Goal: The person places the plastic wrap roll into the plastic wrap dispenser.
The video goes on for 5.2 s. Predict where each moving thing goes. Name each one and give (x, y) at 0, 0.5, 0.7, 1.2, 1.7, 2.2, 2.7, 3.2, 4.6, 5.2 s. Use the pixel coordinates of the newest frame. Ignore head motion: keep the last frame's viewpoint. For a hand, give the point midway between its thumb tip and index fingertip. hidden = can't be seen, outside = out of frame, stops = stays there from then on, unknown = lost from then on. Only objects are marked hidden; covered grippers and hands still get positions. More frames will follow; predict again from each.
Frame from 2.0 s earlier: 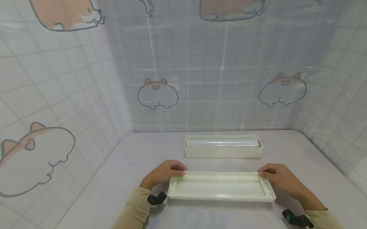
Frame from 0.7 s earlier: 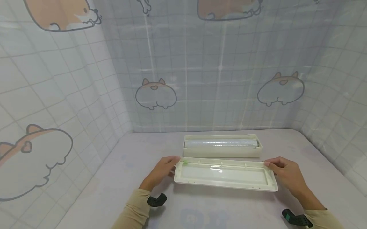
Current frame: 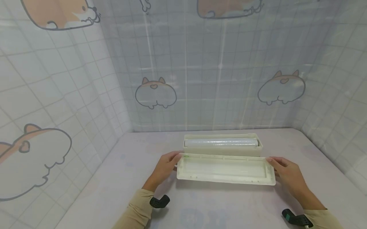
white dispenser lid with green label: (225, 169) (225, 166) (224, 166) (224, 162) (225, 159) (227, 154) (229, 147) (229, 145) (230, 140) (228, 139)
left hand: (178, 155) (178, 154) (178, 154) (175, 150) (176, 150) (177, 147) (178, 142) (178, 139) (184, 139) (186, 144)
right hand: (265, 160) (267, 160) (266, 160) (266, 157) (267, 154) (269, 150) (271, 144) (269, 138) (268, 135) (266, 134)

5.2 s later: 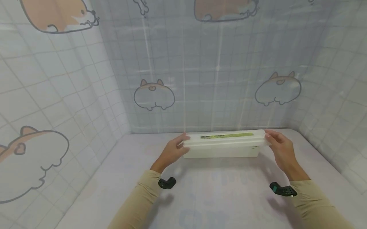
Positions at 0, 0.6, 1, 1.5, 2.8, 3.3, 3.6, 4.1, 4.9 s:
right hand: (263, 134) (258, 134) (256, 136) (253, 137) (253, 137) (254, 137) (255, 138) (256, 137) (261, 136)

